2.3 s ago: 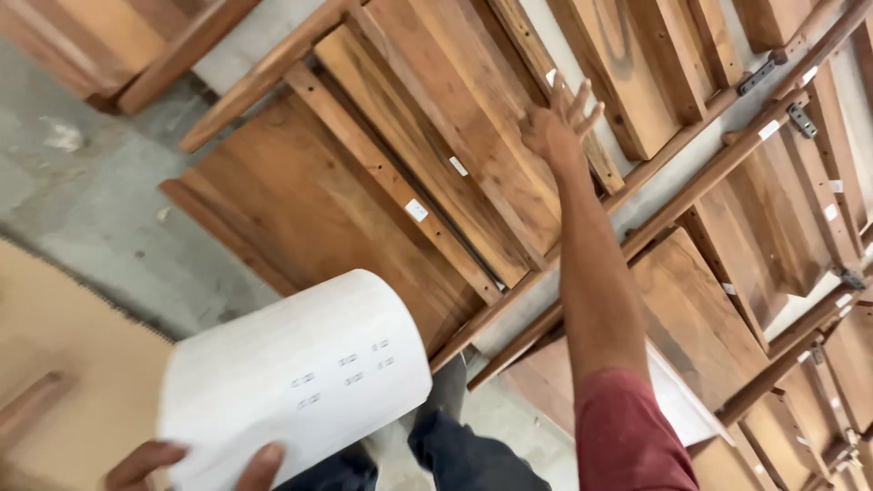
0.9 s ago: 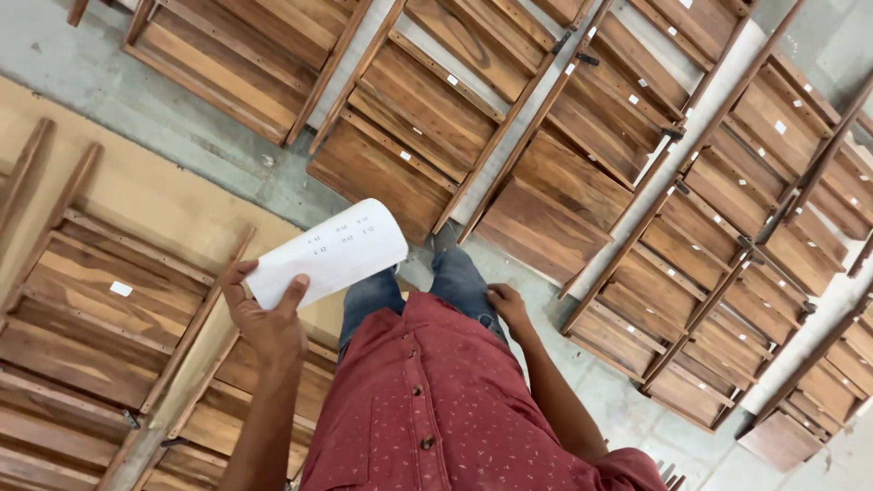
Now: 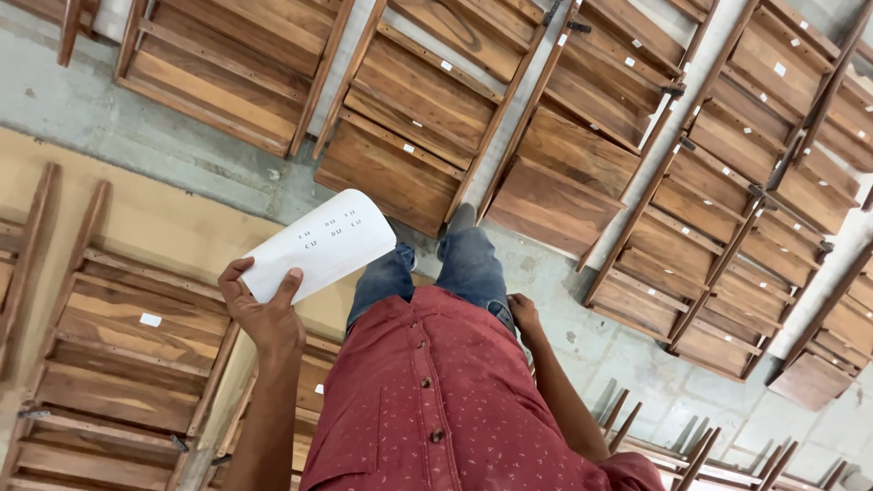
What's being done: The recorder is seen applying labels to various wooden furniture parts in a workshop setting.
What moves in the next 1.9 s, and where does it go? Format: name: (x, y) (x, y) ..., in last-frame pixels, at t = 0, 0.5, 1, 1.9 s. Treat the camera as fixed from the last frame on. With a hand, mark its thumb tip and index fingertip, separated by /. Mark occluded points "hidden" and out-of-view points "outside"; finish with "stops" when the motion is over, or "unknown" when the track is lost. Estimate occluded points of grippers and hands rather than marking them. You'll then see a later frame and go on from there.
stack of white label sheets: (319, 245) (328, 224) (334, 214) (528, 56)
small white printed label: (304, 235) (315, 213) (321, 207) hidden
small white printed label: (311, 245) (321, 224) (328, 216) hidden
left hand: (298, 271)/(250, 260) (307, 250)/(257, 232) (317, 244)/(268, 232) (514, 81)/(489, 59)
right hand: (509, 296)/(504, 298) (507, 301)/(501, 304) (512, 275)/(508, 273) (578, 46)/(564, 34)

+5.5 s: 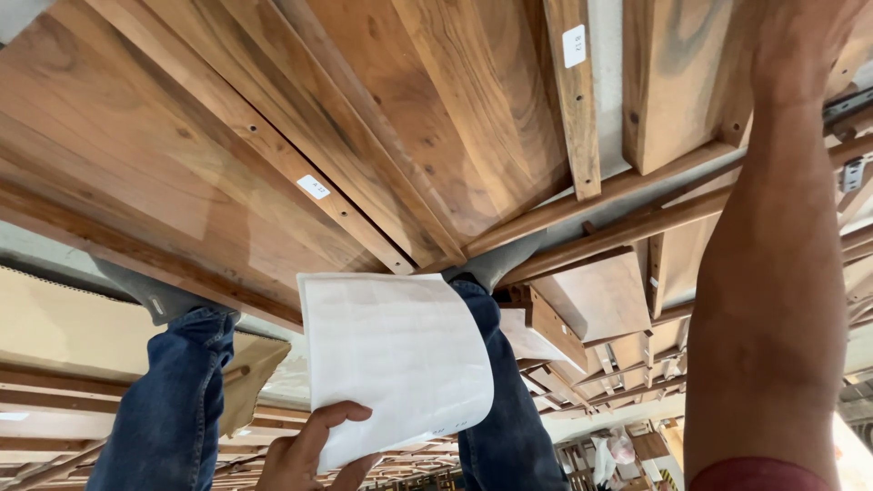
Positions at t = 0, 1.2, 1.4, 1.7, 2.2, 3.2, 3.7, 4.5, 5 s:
stack of white label sheets: (396, 361) (412, 357) (405, 363) (411, 357) (415, 364) outside outside hidden hidden
left hand: (368, 455)/(361, 404) (386, 455)/(381, 400) (378, 455)/(374, 399) (384, 453)/(381, 398) (388, 450)/(385, 397) outside outside unknown
right hand: (781, 8)/outside outside outside unknown

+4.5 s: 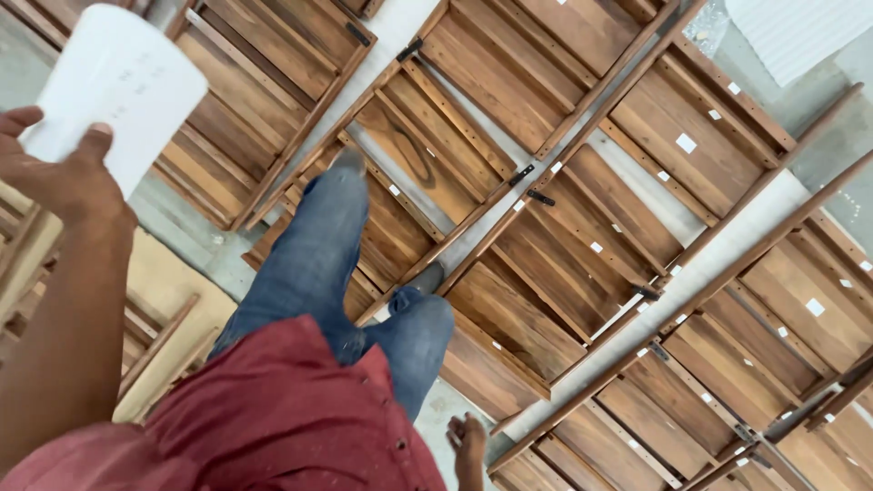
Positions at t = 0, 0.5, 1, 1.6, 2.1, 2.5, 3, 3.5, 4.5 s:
stack of white label sheets: (116, 95) (105, 64) outside outside outside (486, 1) (485, 32) (478, 74) (469, 85)
small white printed label: hidden hidden hidden outside (491, 5) (491, 16) (481, 40) (468, 72) (463, 94)
left hand: (114, 135)/(50, 115) (69, 60)/(9, 37) outside outside (481, 1)/outside (481, 10)/outside (476, 29)/(475, 13) (466, 63)/(470, 49) (454, 84)/(463, 73)
right hand: (469, 416)/(463, 415) (502, 376)/(499, 369) (489, 110)/(489, 115) (421, 193)/(420, 198) (396, 193)/(396, 195) (373, 208)/(374, 208) (365, 180)/(367, 182) (373, 180)/(375, 181) (454, 96)/(466, 90)

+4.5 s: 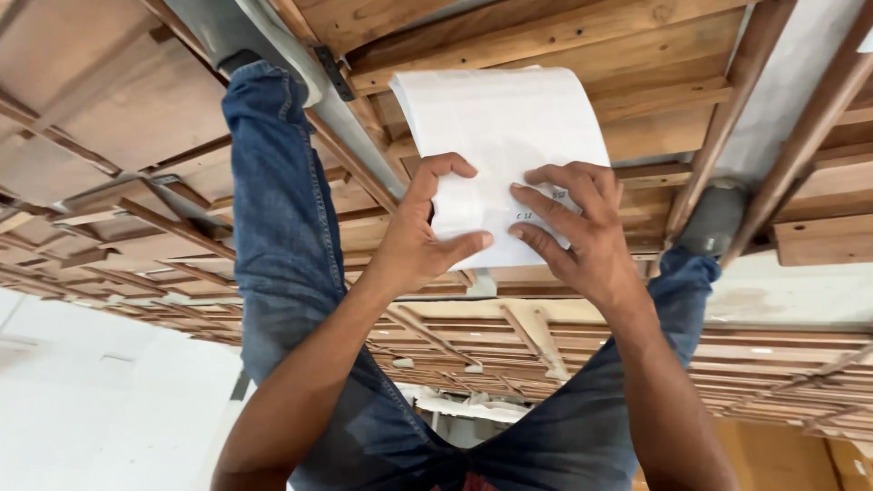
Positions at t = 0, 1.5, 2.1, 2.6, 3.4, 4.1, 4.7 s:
stack of white label sheets: (505, 161) (436, 123) (453, 109) (454, 130) (447, 142) (459, 132) (335, 106)
small white printed label: (522, 215) hidden hidden (495, 204) (511, 220) (500, 216) (511, 60)
left hand: (492, 242)/(473, 175) (464, 206)/(416, 159) (461, 204)/(411, 154) (456, 203)/(399, 148) (475, 224)/(446, 186) (455, 195)/(430, 151) (357, 176)/(324, 138)
right hand: (514, 233)/(517, 191) (486, 219)/(488, 185) (494, 207)/(500, 198) (487, 218)/(492, 172) (492, 228)/(500, 205) (496, 224)/(505, 213) (527, 54)/(512, 39)

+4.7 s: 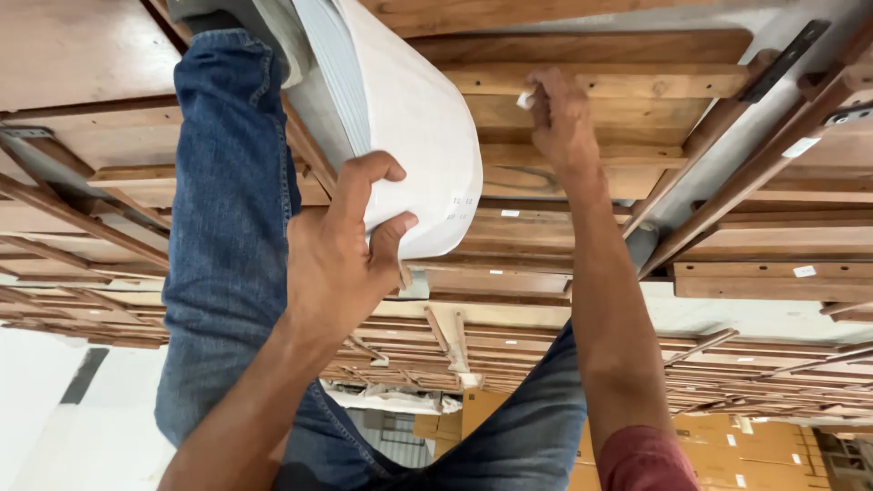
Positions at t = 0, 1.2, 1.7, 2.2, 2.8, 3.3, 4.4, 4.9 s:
stack of white label sheets: (402, 136) (380, 112) (383, 109) (370, 92) (382, 82) (378, 79) (435, 133) (307, 116)
left hand: (407, 215)/(390, 173) (390, 213)/(369, 170) (385, 214)/(363, 167) (375, 209)/(350, 159) (393, 209)/(370, 163) (390, 206)/(367, 163) (355, 290)/(254, 116) (383, 201)/(391, 150)
right hand: (541, 97)/(534, 82) (540, 84)/(557, 23) (535, 93)/(562, 21) (555, 85)/(602, 56) (554, 84)/(615, 45) (543, 80)/(610, 51) (570, 200)/(647, 88) (400, 207)/(428, 131)

